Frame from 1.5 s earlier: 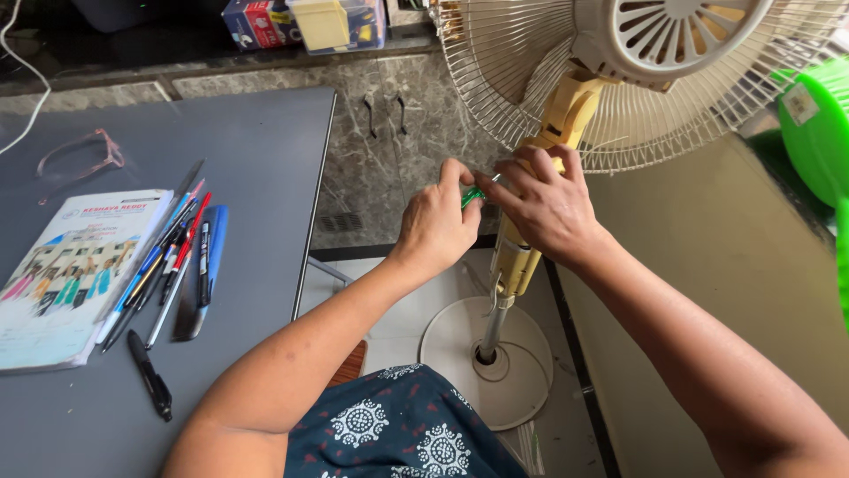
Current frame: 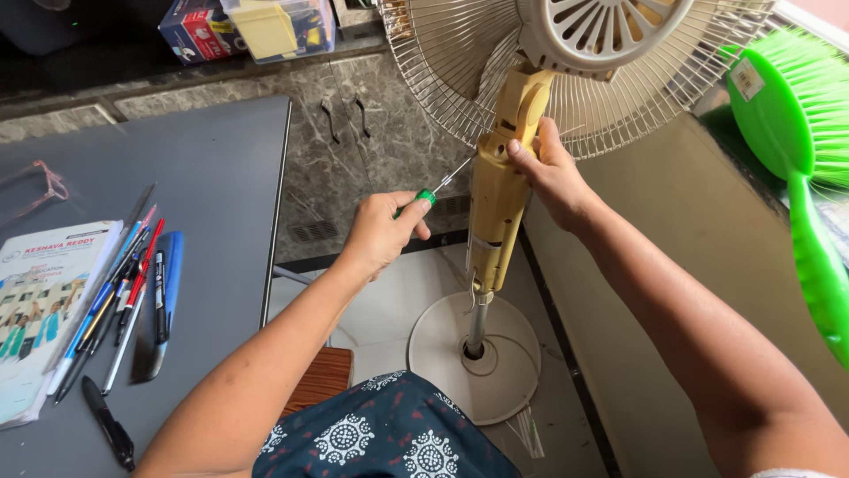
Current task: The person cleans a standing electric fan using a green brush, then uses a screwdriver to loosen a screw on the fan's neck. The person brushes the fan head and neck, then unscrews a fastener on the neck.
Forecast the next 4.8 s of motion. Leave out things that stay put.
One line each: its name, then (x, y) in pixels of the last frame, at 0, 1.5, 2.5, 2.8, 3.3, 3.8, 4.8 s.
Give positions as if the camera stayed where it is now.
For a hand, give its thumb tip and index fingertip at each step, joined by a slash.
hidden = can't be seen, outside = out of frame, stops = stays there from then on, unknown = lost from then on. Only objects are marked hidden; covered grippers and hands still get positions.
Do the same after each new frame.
green-handled screwdriver: (430, 194) (447, 192) (456, 192) (454, 197) (450, 201) (450, 196) (440, 185)
left hand: (426, 201)/(429, 210) (438, 211)/(447, 182) (461, 203)/(446, 194) (447, 189)/(456, 194) (437, 187)/(451, 195) (461, 220)/(444, 178) (423, 187)/(424, 183)
right hand: (512, 143)/(517, 125) (511, 146)/(511, 122) (512, 147)/(513, 125) (511, 148)/(516, 123) (490, 178)/(506, 143) (485, 170)/(489, 158) (489, 176)/(537, 126)

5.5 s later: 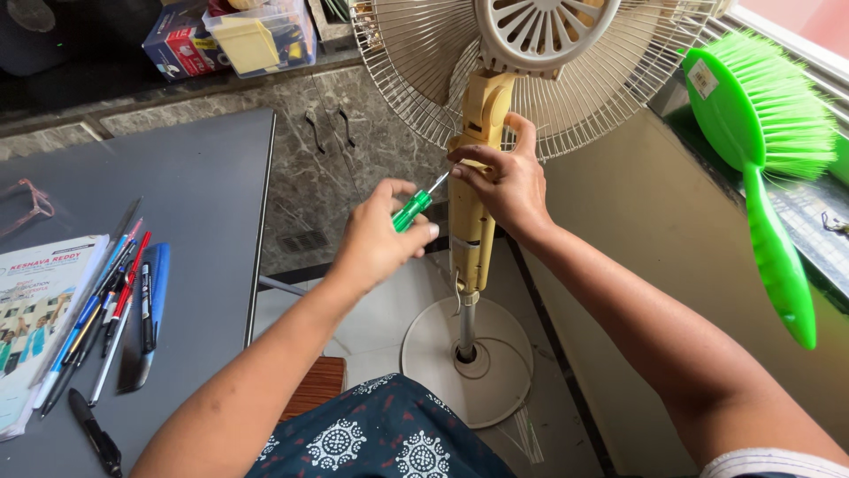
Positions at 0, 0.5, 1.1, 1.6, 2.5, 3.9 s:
left hand: (432, 226)/(408, 189) (416, 215)/(417, 209) (390, 194)/(403, 198) (412, 219)/(423, 202) (408, 226)/(401, 191) (408, 182)/(386, 201)
right hand: (454, 172)/(457, 156) (462, 171)/(476, 132) (456, 177)/(453, 154) (456, 173)/(461, 153) (454, 172)/(460, 155) (454, 172)/(469, 134)

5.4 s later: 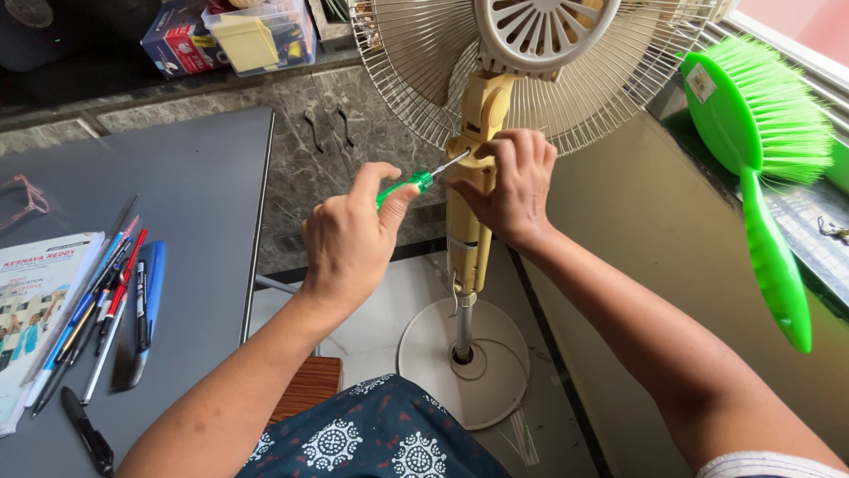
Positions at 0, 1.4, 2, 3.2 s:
green-handled screwdriver: (422, 181) (426, 195) (423, 186) (428, 198)
left hand: (416, 188)/(392, 177) (438, 226)/(417, 192) (424, 204)/(402, 177) (411, 213)/(409, 217)
right hand: (449, 181)/(483, 148) (440, 183)/(438, 174) (518, 137)/(522, 132) (461, 186)/(492, 126)

